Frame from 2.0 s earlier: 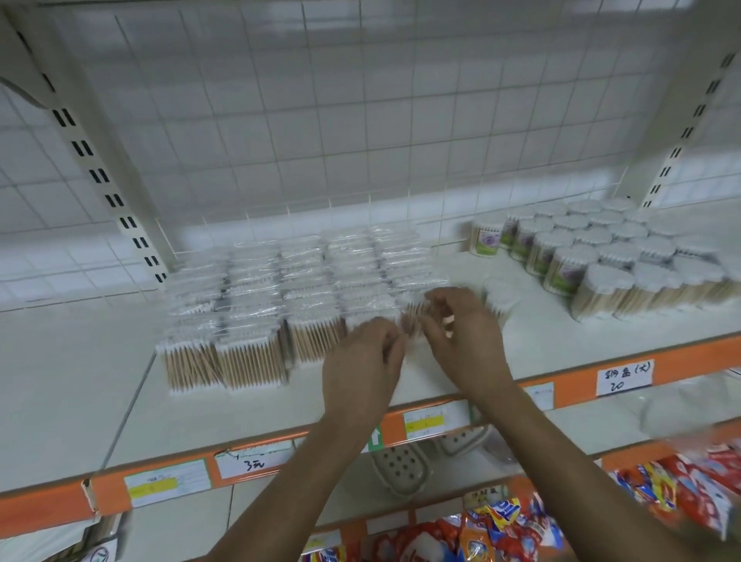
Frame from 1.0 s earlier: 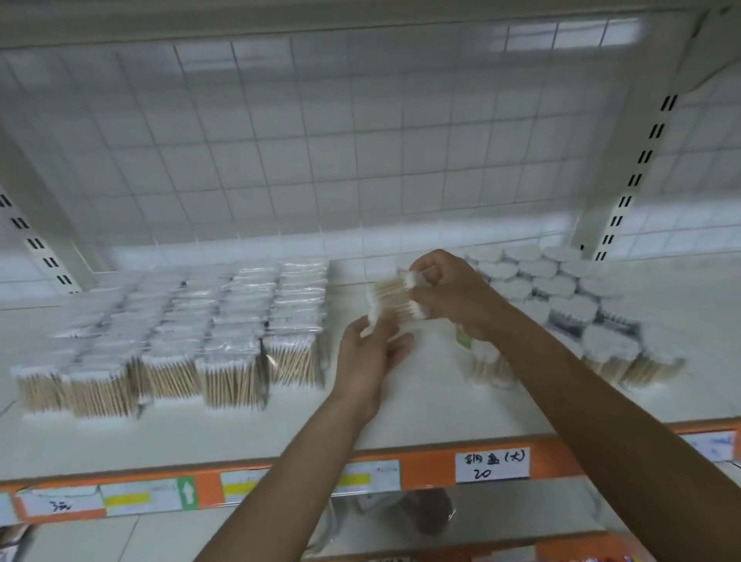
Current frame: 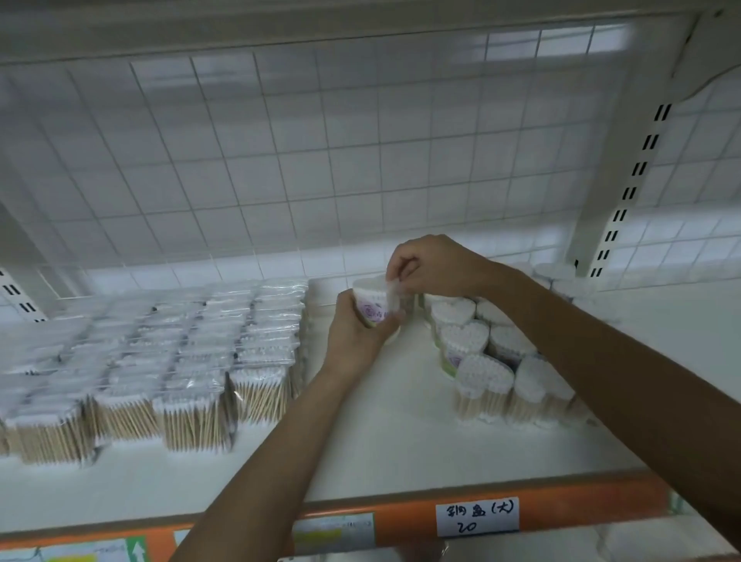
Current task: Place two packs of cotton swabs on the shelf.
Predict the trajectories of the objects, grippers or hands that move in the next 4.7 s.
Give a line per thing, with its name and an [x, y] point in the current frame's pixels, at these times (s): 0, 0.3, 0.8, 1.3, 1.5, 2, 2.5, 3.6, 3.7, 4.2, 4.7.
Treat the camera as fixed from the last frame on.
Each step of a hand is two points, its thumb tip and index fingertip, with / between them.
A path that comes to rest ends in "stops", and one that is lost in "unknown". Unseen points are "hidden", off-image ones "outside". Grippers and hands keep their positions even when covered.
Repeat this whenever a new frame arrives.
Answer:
heart-shaped cotton swab tub: [375, 301] [394, 307] [404, 309] [404, 309] [402, 308] [401, 317] stops
left hand: [404, 311]/[372, 300] [417, 319]/[385, 302] [423, 321]/[393, 309] [424, 320]/[395, 310] [430, 323]/[395, 312] [353, 295]/[342, 266] [40, 365]/[46, 332] outside outside outside outside
right hand: [402, 285]/[389, 277] [422, 287]/[402, 283] [423, 288]/[405, 288] [421, 290]/[404, 287] [424, 293]/[399, 283] [365, 275]/[348, 268] [68, 359]/[69, 345] outside outside outside outside

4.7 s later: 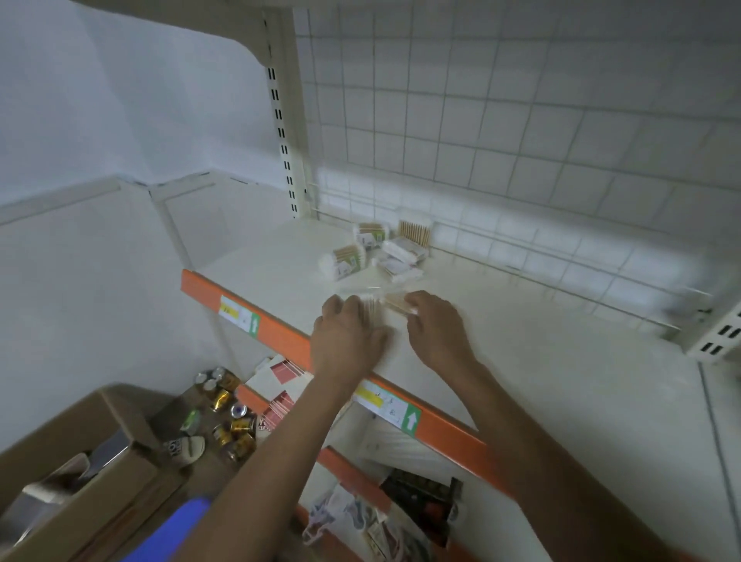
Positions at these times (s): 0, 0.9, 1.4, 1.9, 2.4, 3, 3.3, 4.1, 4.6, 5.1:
flat clear bag of cotton swabs: [365, 308] [726, 439] outside outside stops
flat clear bag of cotton swabs: [399, 302] outside outside outside outside outside outside outside outside outside
left hand: [378, 326]/[356, 313] outside/[713, 399] outside outside outside outside outside outside outside outside
right hand: [414, 312]/[408, 295] outside outside outside outside outside outside outside outside outside

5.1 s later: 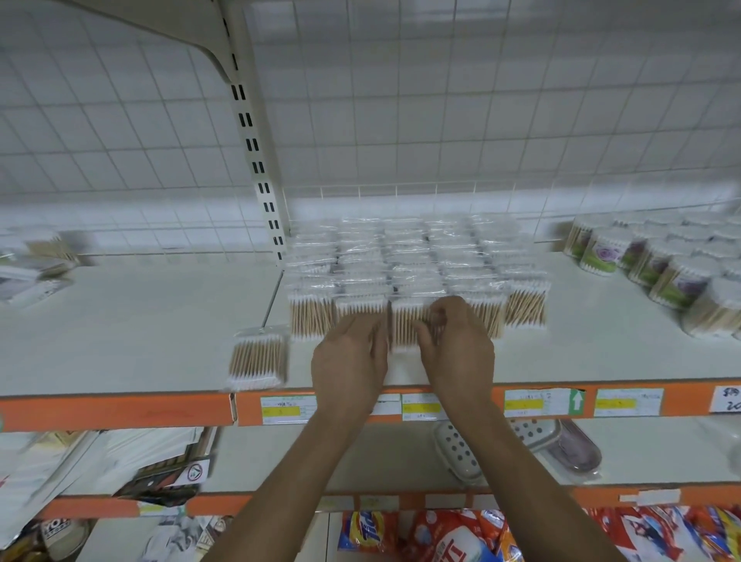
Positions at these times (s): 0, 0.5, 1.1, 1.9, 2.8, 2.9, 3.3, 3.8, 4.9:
flat clear bag of cotton swabs: [257, 359] [266, 351] [279, 303] [548, 311] [544, 314] [546, 313] [545, 317] [544, 316] hidden
left hand: [375, 330]/[382, 327] [273, 360]/[246, 338] [272, 313]/[256, 283] [528, 353]/[527, 305] [534, 366]/[530, 334] [535, 365]/[531, 335] [495, 356]/[496, 301] [492, 359]/[489, 307] [158, 362]/[151, 317]
right hand: [421, 320]/[434, 313] [282, 355]/[280, 359] [312, 314]/[306, 293] [551, 317]/[562, 295] [548, 324]/[552, 308] [548, 325]/[553, 309] [541, 325]/[552, 305] [538, 326]/[551, 305] [206, 352]/[209, 315]

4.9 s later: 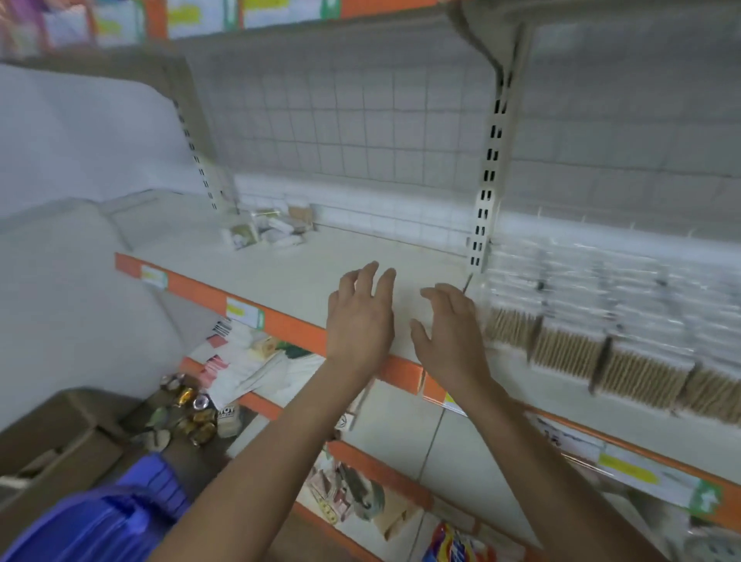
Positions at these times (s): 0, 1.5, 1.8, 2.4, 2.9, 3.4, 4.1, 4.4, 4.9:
flat clear bag of cotton swabs: hidden hidden hidden [285, 242] [326, 253] [415, 255] [707, 384] outside outside
flat clear bag of cotton swabs: [281, 226] [281, 226] [277, 233] [292, 253] [338, 270] [450, 274] outside outside outside
left hand: [376, 319]/[381, 282] [250, 242]/[240, 220] [244, 237]/[238, 214] [274, 245]/[280, 221] [313, 253]/[324, 251] [406, 264]/[414, 257] [680, 373]/[681, 346] outside outside
right hand: [416, 324]/[424, 295] [274, 241]/[283, 216] [261, 241]/[283, 216] [283, 260]/[292, 234] [336, 276]/[345, 242] [450, 270]/[463, 278] outside outside outside

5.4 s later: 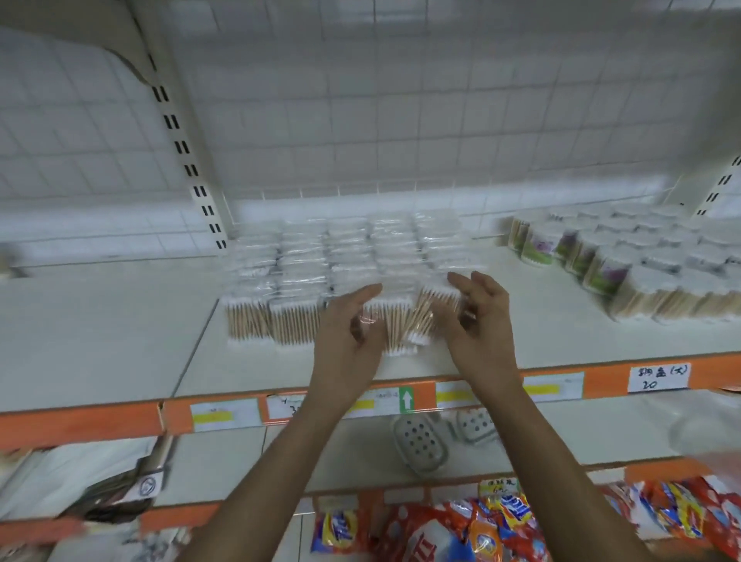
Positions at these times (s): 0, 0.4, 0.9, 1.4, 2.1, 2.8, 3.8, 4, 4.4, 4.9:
flat clear bag of cotton swabs: [390, 321] [292, 326] [238, 327] [248, 331] [249, 331] [244, 329] [242, 334] stops
flat clear bag of cotton swabs: [434, 311] [354, 327] [317, 338] [298, 334] [300, 334] [280, 327] hidden hidden hidden hidden
left hand: [376, 318]/[381, 282] [277, 324]/[259, 292] [221, 329]/[209, 300] [230, 329]/[212, 306] [236, 338]/[231, 326] [224, 333]/[204, 297] outside outside outside outside
right hand: [435, 303]/[445, 274] [354, 320]/[361, 295] [316, 327]/[325, 305] [301, 328]/[304, 305] [303, 328]/[309, 305] [263, 324]/[268, 300] outside outside outside outside

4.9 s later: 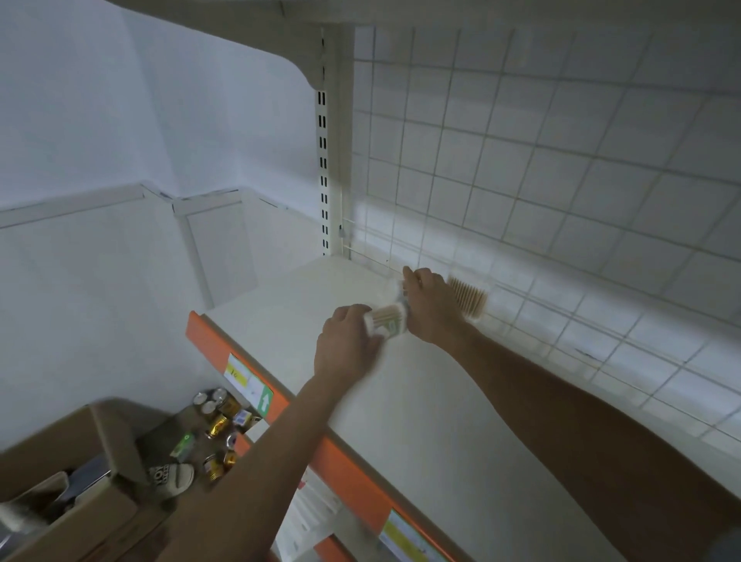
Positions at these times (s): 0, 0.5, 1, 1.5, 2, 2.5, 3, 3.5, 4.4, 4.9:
heart-shaped cotton swab tub: [386, 321] [398, 331] [558, 410] hidden hidden hidden hidden hidden hidden hidden
heart-shaped cotton swab tub: [402, 290] [439, 334] [681, 493] hidden hidden hidden hidden hidden hidden hidden
left hand: [379, 333]/[368, 311] [403, 339]/[376, 306] [610, 427]/[561, 369] unknown
right hand: [401, 311]/[407, 271] [433, 345]/[434, 317] [662, 461]/[693, 482] unknown

